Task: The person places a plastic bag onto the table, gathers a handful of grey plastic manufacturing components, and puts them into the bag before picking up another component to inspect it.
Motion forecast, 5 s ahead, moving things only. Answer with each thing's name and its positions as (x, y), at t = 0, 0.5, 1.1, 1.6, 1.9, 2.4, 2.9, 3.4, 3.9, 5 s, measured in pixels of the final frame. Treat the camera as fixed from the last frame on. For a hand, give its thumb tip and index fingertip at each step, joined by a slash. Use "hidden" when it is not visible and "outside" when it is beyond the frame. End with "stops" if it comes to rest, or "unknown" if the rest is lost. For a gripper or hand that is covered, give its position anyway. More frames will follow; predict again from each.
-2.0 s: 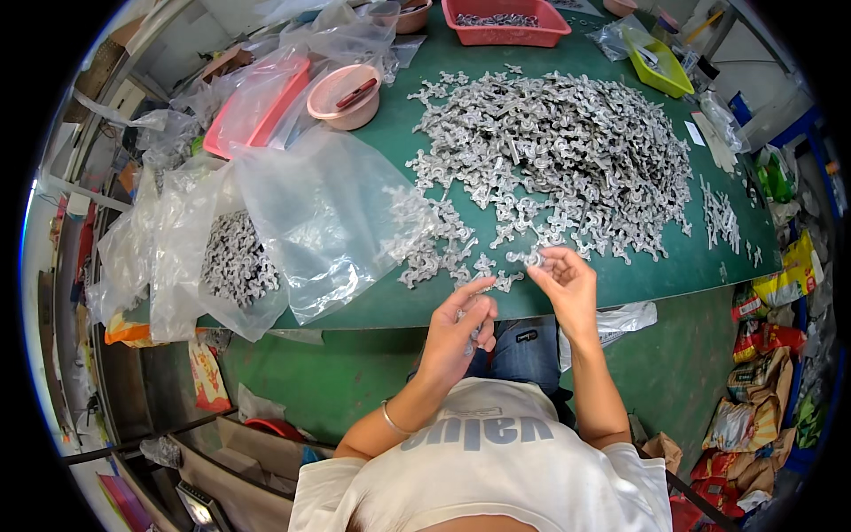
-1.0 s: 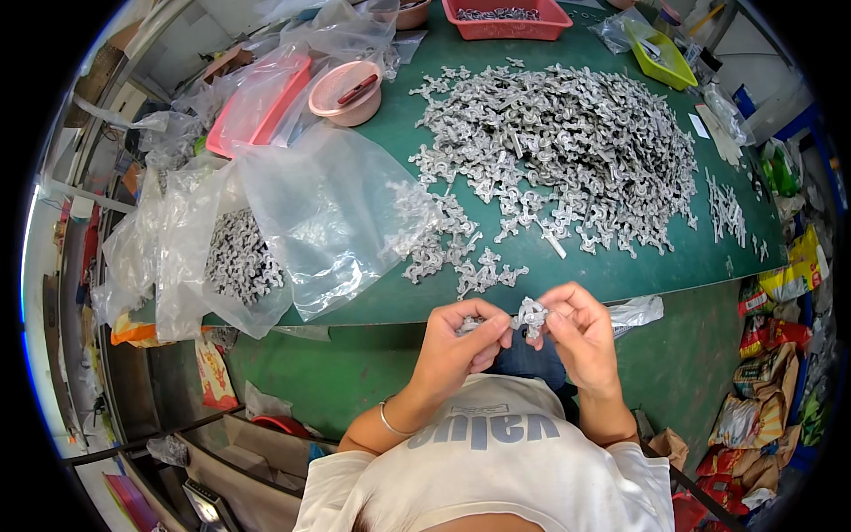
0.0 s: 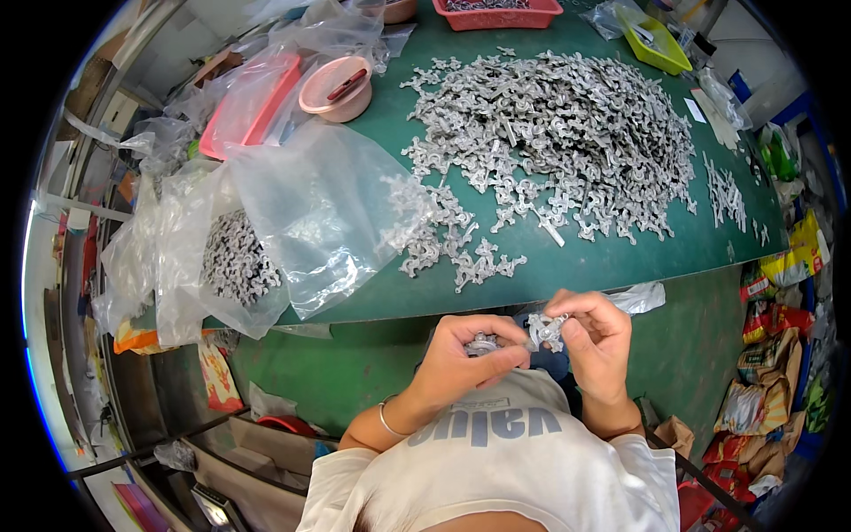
grey three-armed component: (545, 331) (543, 340) (545, 340) (544, 339) (545, 339) (546, 344) (542, 354) (553, 350) (599, 355) (490, 318)
handful of grey components: (481, 346) (488, 355) (486, 359) (486, 358) (487, 358) (485, 359) (479, 359) (493, 361) (541, 368) (489, 325)
left hand: (519, 352)/(523, 350) (530, 371)/(526, 363) (528, 365)/(543, 360) (525, 365)/(543, 358) (525, 365)/(542, 359) (525, 361)/(543, 364) (514, 354)/(529, 371) (523, 366)/(538, 370) (578, 394)/(583, 384) (494, 293)/(508, 298)
right hand: (562, 325)/(549, 308) (559, 327)/(539, 316) (553, 314)/(559, 325) (555, 301)/(552, 323) (556, 300)/(562, 324) (564, 310)/(559, 326) (564, 334)/(555, 333) (571, 324)/(565, 334) (615, 318)/(607, 340) (526, 217)/(539, 204)

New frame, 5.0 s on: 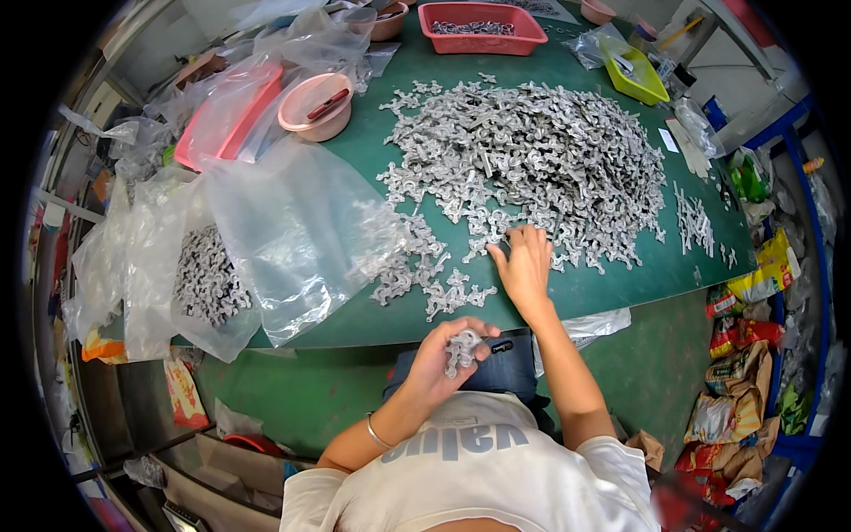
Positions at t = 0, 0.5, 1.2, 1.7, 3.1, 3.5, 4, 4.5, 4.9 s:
grey three-armed component: hidden (509, 252) (494, 280) (510, 333) (513, 360) stops
handful of grey components: (460, 355) (454, 335) (455, 328) (443, 350) (442, 378) (444, 378) (443, 370) (451, 368) (452, 386)
left hand: (465, 324)/(479, 329) (466, 307)/(474, 294) (468, 302)/(463, 273) (480, 351)/(480, 329) (483, 387)/(477, 368) (484, 388)/(479, 369) (475, 370)/(479, 364) (481, 366)/(487, 365) (492, 370)/(487, 358)
right hand: (496, 247)/(510, 235) (510, 267)/(516, 241) (502, 300)/(498, 267) (519, 350)/(508, 307) (523, 378)/(520, 336) (523, 376)/(517, 341) (536, 348)/(525, 345) (534, 344)/(524, 345) (532, 358)/(517, 334)

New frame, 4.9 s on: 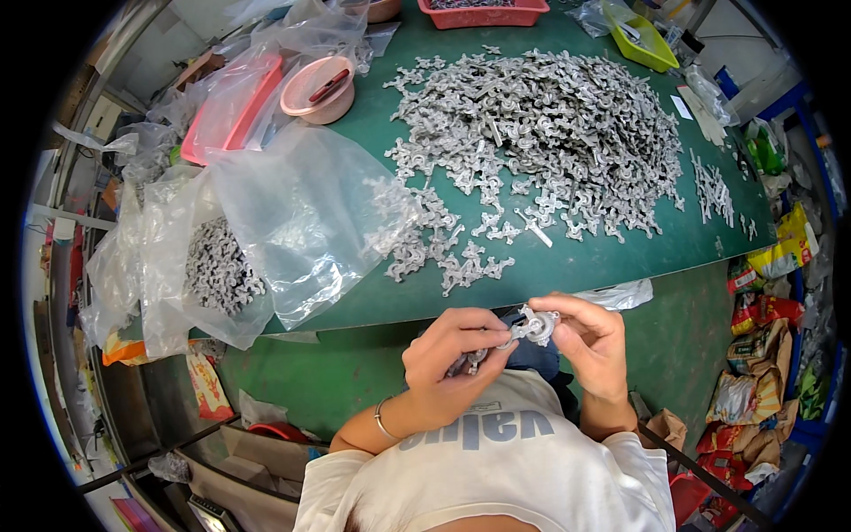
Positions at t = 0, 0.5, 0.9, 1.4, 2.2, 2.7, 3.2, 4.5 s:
grey three-armed component: (535, 326) (536, 330) (534, 328) (517, 306) (472, 304) hidden hidden hidden
grey three-armed component: (507, 231) (507, 231) (507, 231) (507, 231) (514, 232) (524, 298) (528, 319) (531, 332)
handful of grey components: (468, 360) (473, 372) (474, 369) (485, 328) (467, 323) (467, 307) (461, 337) (467, 341)
left hand: (511, 343)/(505, 330) (510, 354)/(508, 345) (509, 352)/(507, 344) (496, 306)/(496, 288) (468, 281)/(481, 294) (488, 311)/(494, 287) (491, 342)/(499, 312) (496, 352)/(500, 331)
right hand: (552, 329)/(536, 304) (555, 335)/(540, 306) (553, 333)/(537, 305) (532, 305)/(518, 291) (531, 240)/(532, 233) (548, 302)/(551, 286) (553, 325)/(554, 310) (552, 317)/(547, 322)

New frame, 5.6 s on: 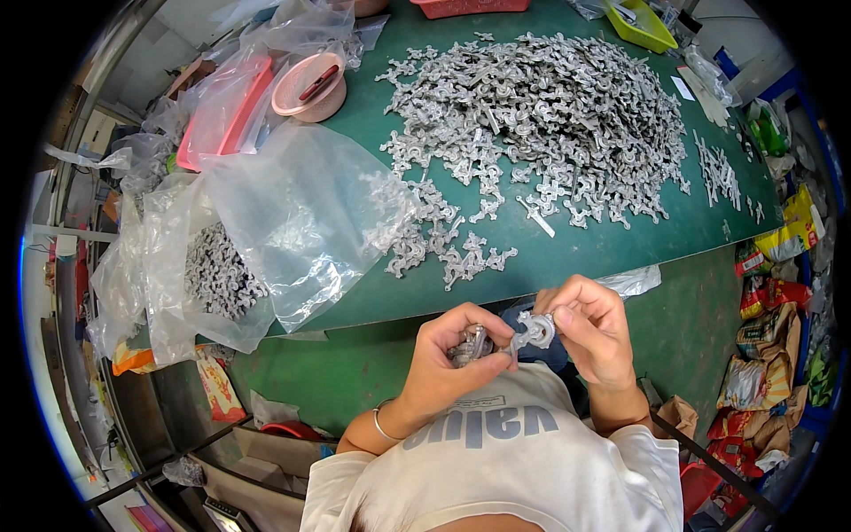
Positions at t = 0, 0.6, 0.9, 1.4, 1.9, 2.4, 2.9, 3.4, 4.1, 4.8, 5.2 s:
grey three-armed component: (535, 331) (567, 298) (561, 310) (563, 317) (551, 308) (560, 297) hidden hidden hidden hidden hidden
handful of grey components: (471, 346) (476, 337) (486, 341) (490, 347) (500, 333) (443, 238) (434, 229) (434, 216) (457, 218) hidden hidden
white woven sack: (636, 281) (636, 281) (636, 281) (636, 281) (636, 281) (636, 281) (621, 292) (620, 284) (621, 285) (646, 285) (646, 285)
left hand: (504, 360)/(505, 336) (460, 283)/(520, 283) (465, 284)/(528, 288) (479, 295)/(533, 292) (506, 291)/(533, 279) (460, 241)/(451, 223) (447, 226)/(439, 206) (444, 211)/(436, 190) (458, 219)/(466, 192) (436, 388)/(438, 369) (459, 385)/(461, 370)
right hand: (560, 311)/(552, 318) (581, 267)/(570, 278) (565, 276)/(555, 282) (536, 330)/(534, 299) (520, 311)/(517, 299) (560, 307)/(548, 292) (600, 276)/(597, 270) (605, 266)/(605, 267) (602, 285)/(598, 284) (555, 376)/(558, 355) (535, 354)/(530, 347)

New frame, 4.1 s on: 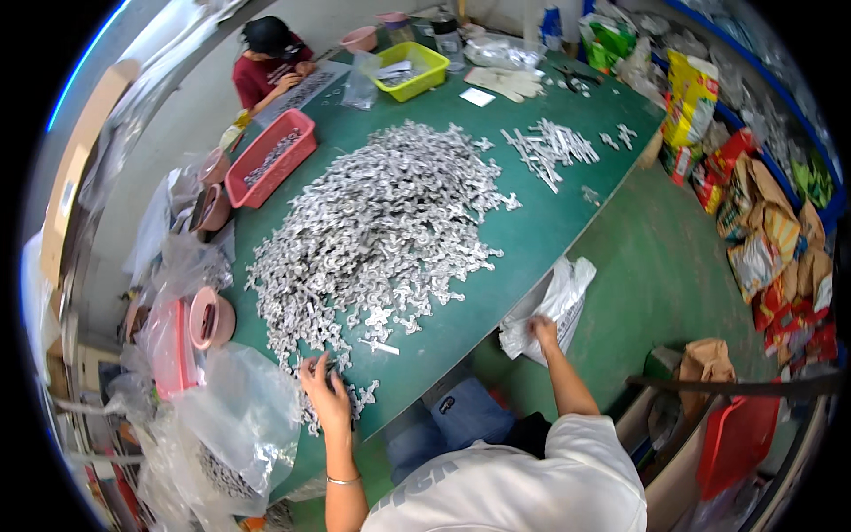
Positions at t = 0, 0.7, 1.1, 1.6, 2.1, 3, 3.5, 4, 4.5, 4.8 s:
left hand: (330, 378)/(322, 357) (414, 494)/(408, 480) (430, 484)/(429, 471) (437, 479)/(443, 472) (452, 441)/(461, 436) (477, 401)/(474, 392) (469, 484)/(461, 479) (477, 525)/(480, 519) (449, 524)/(456, 520) (432, 522)/(440, 516)
right hand: (534, 320)/(531, 320) (510, 438)/(499, 422) (479, 430)/(473, 427) (508, 446)/(504, 440) (520, 397)/(517, 394) (531, 356)/(525, 354) (539, 366)/(531, 353) (533, 355)/(519, 356) (519, 353)/(509, 352) (525, 357)/(517, 350)

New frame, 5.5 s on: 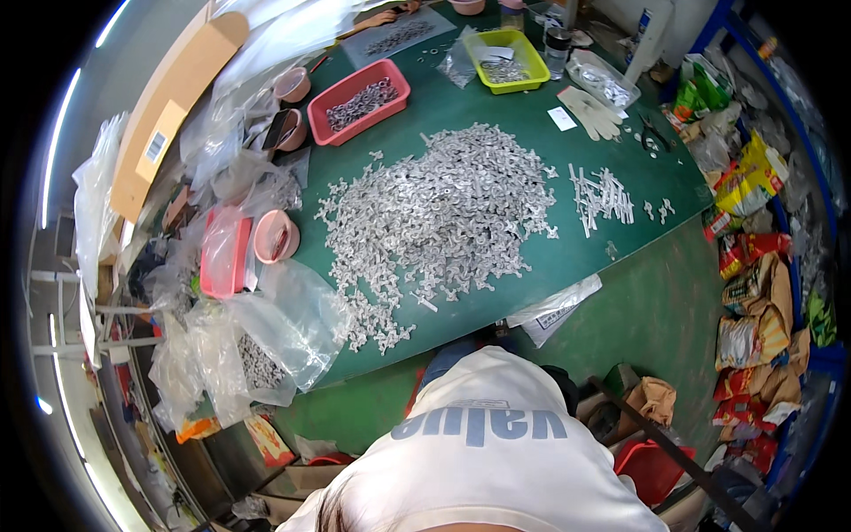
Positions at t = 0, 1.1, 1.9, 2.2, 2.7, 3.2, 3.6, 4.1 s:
black waist pouch: hidden (587, 317) (419, 281) (421, 277) (428, 268) (460, 303) (478, 313) (476, 328)
left hand: (390, 410)/(397, 409) (381, 396)/(392, 389) (383, 320)/(369, 304) (405, 305)/(379, 283) (406, 315)/(400, 303) (422, 312)/(419, 303) (434, 312)/(441, 284) (450, 344)/(468, 304)
right hand: (560, 419)/(573, 413) (625, 357)/(642, 329) (466, 277)/(454, 246) (461, 274)/(450, 245) (492, 291)/(471, 250) (503, 311)/(502, 272) (535, 328)/(533, 303) (521, 335)/(511, 307)

